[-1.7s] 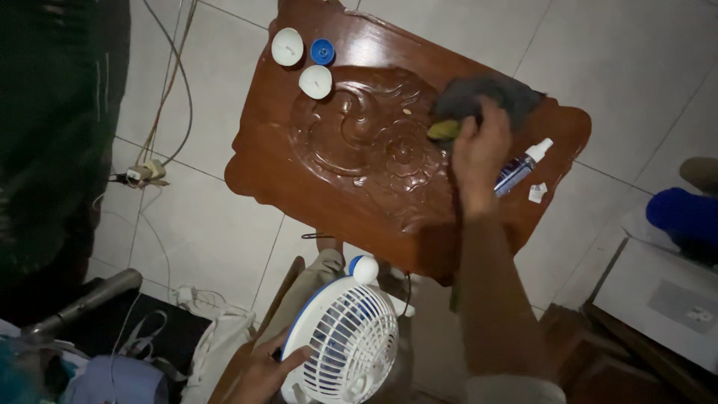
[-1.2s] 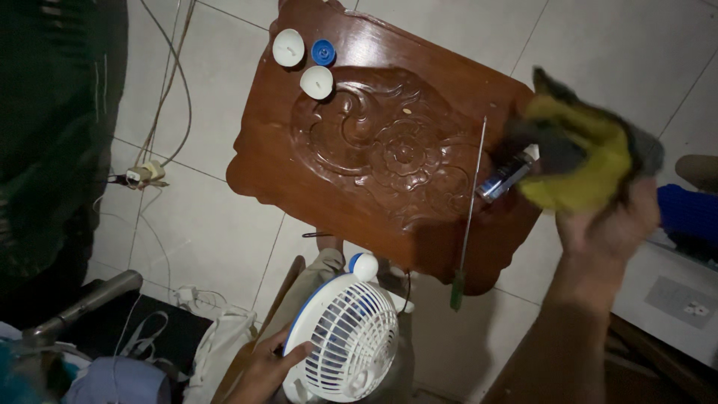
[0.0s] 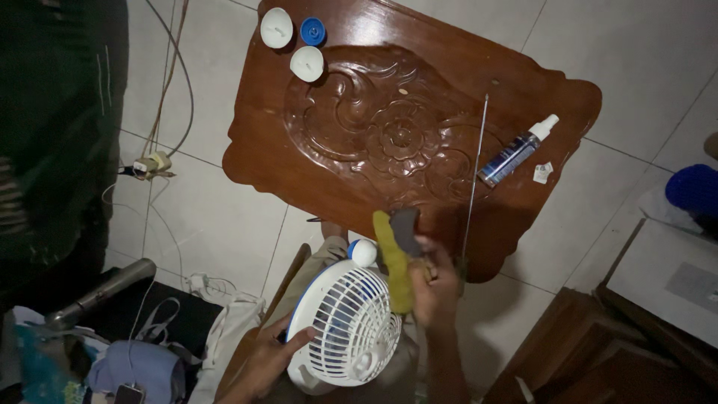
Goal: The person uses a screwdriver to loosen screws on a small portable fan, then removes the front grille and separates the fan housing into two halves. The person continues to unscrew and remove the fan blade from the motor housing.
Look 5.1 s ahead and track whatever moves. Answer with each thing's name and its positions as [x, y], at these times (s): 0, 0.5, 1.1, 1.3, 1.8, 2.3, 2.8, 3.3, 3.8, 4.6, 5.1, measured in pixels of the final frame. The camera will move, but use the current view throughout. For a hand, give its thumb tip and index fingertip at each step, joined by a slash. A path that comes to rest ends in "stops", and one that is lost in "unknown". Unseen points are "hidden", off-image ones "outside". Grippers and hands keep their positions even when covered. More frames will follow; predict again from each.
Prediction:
small white portable fan body: [344, 322] [345, 321] [332, 309] [320, 291] [293, 255] [282, 233] [281, 229] [286, 232] [315, 243] [327, 228] [330, 260]
blue cartoon-face front grille: [303, 297] [304, 292] [289, 270] [272, 253] [252, 214] [244, 196] [243, 197] [243, 199] hidden hidden hidden
grey and yellow cloth: [398, 254] [457, 98] [460, 89] stops
left hand: [312, 328]/[302, 319] [310, 332]/[299, 330] [288, 315]/[300, 301] [275, 291]/[290, 274] [252, 252]/[269, 232] [242, 234]/[262, 217] [245, 229]/[264, 214] [244, 231]/[264, 221] [253, 205]/[281, 210] [246, 183]/[281, 176] [260, 257]/[288, 236]
right hand: [416, 263]/[418, 241] [472, 110]/[474, 92] [405, 142]/[407, 128] [404, 142]/[401, 129] [383, 114]/[382, 109] [345, 40]/[348, 31] [345, 33]/[348, 26] [380, 38]/[382, 29] [413, 194]/[399, 181] [410, 248]/[412, 232] [394, 298]/[405, 282]

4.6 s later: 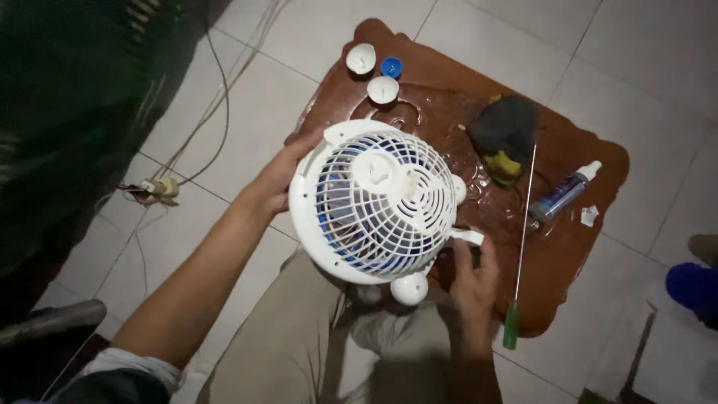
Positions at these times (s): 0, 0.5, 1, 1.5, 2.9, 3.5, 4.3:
small white portable fan body: [376, 203] [373, 236] [370, 244] [370, 245] [371, 230] [376, 174] [370, 162]
blue cartoon-face front grille: hidden hidden hidden hidden [313, 185] [351, 143] [334, 137]
long green-handled screwdriver: [523, 249] [523, 249] [518, 223] [547, 212] [478, 270] [491, 255] [491, 226]
left hand: [322, 131]/[349, 141] [304, 214]/[333, 206] [312, 230]/[332, 213] [313, 229]/[332, 210] [322, 223]/[330, 179] [352, 200]/[341, 136] [342, 192]/[321, 129]
right hand: [458, 236]/[459, 225] [435, 298]/[447, 284] [510, 262]/[533, 267] [533, 276]/[543, 268] [532, 318]/[530, 300] [553, 295]/[531, 307] [551, 269]/[542, 239]

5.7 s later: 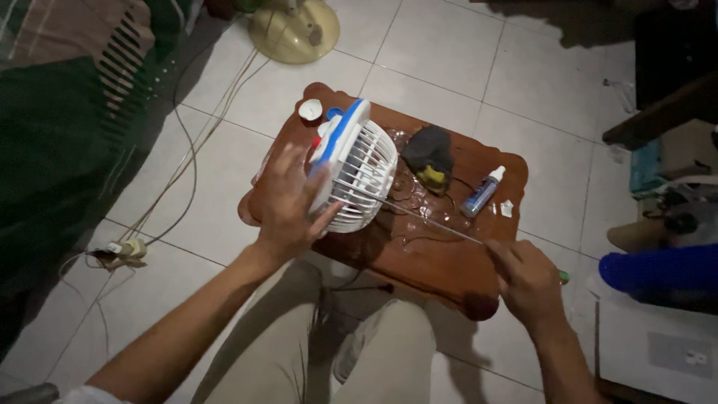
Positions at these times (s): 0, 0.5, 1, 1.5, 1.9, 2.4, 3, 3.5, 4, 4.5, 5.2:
blue cartoon-face front grille: [334, 139] [335, 135] [315, 149] [321, 145] [317, 145] [320, 149] [322, 149] [321, 145] [323, 136] [322, 132] [324, 140]
long green-handled screwdriver: [451, 230] [445, 241] [437, 247] [442, 240] [441, 239] [440, 241] [443, 237] [444, 233] [444, 232] [443, 242] [445, 239]
left hand: [338, 202]/[332, 165] [342, 195]/[351, 192] [298, 148]/[314, 126] [302, 150]/[318, 128] [299, 150]/[316, 128] [302, 153]/[318, 129] [303, 154]/[318, 132] [298, 157]/[311, 141] [340, 197]/[352, 186] [336, 195]/[347, 191] [343, 201]/[341, 170]
right hand: [493, 258]/[490, 242] [500, 274]/[499, 264] [511, 277]/[508, 292] [510, 281]/[515, 264] [506, 281]/[508, 267] [504, 280]/[506, 271] [510, 268]/[509, 260] [505, 261]/[512, 254] [499, 258]/[509, 252] [526, 287]/[515, 279] [521, 267]/[509, 286]

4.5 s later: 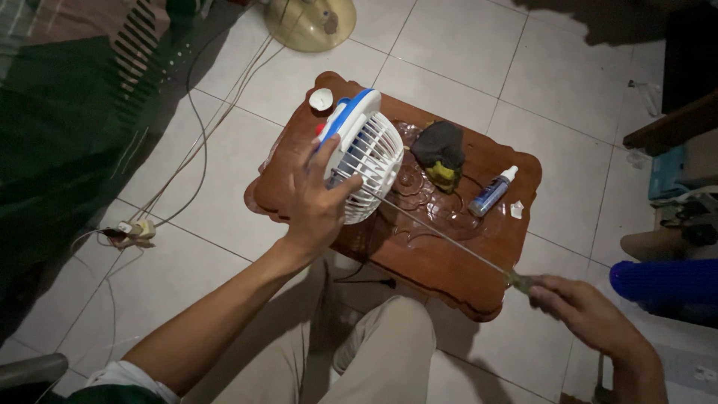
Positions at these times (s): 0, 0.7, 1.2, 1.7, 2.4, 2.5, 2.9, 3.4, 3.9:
blue cartoon-face front grille: [338, 122] [339, 130] [328, 138] [326, 133] [327, 135] [326, 135] [326, 131] [330, 140] [328, 139]
long green-handled screwdriver: [453, 241] [456, 239] [450, 242] [438, 242] [447, 235] [440, 241] stops
left hand: [348, 186]/[359, 183] [355, 192]/[355, 161] [332, 186]/[318, 132] [335, 192]/[318, 126] [334, 189]/[319, 129] [334, 188]/[319, 128] [320, 172]/[319, 127] [315, 174]/[323, 132] [305, 173]/[324, 125]
right hand: [536, 292]/[526, 284] [532, 272]/[518, 291] [528, 278]/[517, 295] [498, 300]/[501, 268] [516, 284]/[518, 270] [501, 290]/[505, 267] [499, 288]/[507, 276] [500, 295]/[505, 283] [499, 287]/[494, 267]

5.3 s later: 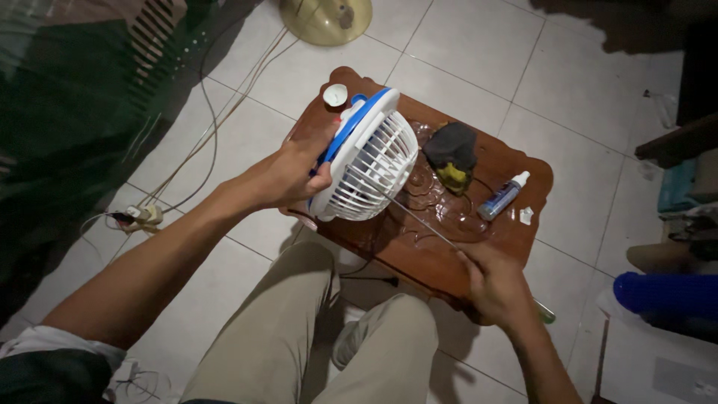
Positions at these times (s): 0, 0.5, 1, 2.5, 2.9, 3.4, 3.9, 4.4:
small white portable fan body: [368, 158] [369, 159] [367, 160] [373, 162] [370, 164] [381, 160] [423, 170] [443, 171]
blue cartoon-face front grille: [342, 134] [345, 135] [341, 136] [349, 141] [349, 144] [353, 147] [379, 166] [396, 177]
long green-handled screwdriver: [447, 240] [464, 235] [455, 236] [472, 242] [481, 256] stops
left hand: [322, 172]/[341, 117] [330, 165]/[338, 118] [326, 172]/[335, 117] [336, 189]/[332, 141] [335, 192]/[333, 142] [343, 194]/[335, 146] [405, 217]/[383, 165] [437, 228]/[400, 180]
right hand: [468, 259]/[460, 246] [473, 254]/[476, 249] [455, 242]/[457, 236] [460, 225]/[466, 221] [444, 199]/[458, 195] [355, 171]/[381, 163] [419, 191]/[428, 178] [446, 205]/[452, 188]

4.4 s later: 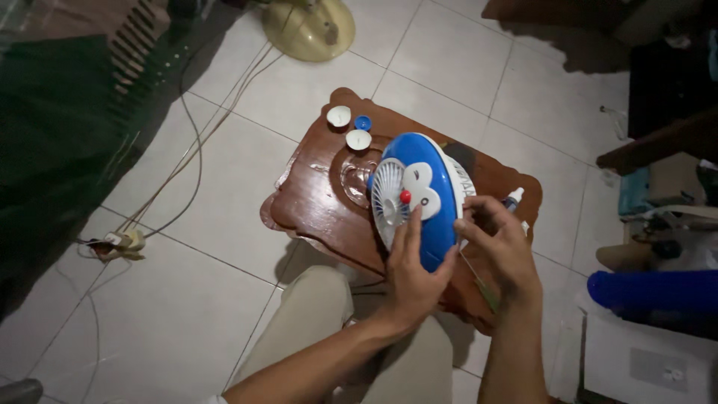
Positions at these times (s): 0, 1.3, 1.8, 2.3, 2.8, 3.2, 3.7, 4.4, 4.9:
small white portable fan body: [457, 193] [446, 198] [438, 194] [438, 197] [437, 196] [437, 197] [432, 197] [450, 199] [435, 198]
blue cartoon-face front grille: [413, 200] [399, 196] [392, 201] [382, 204] [376, 202] [370, 203] [383, 197] [411, 194] [388, 197]
left hand: [454, 249]/[418, 203] [431, 241]/[386, 184] [422, 248]/[380, 195] [405, 249]/[367, 194] [393, 244]/[354, 192] [388, 245]/[349, 196] [412, 238]/[374, 184] [432, 251]/[396, 185] [384, 272]/[378, 254]
right hand: [459, 225]/[462, 208] [441, 256]/[469, 237] [410, 274]/[409, 267] [405, 269]/[416, 259] [401, 262]/[406, 255] [398, 264]/[405, 254] [396, 265]/[404, 252] [395, 268]/[408, 256] [398, 267]/[403, 258]

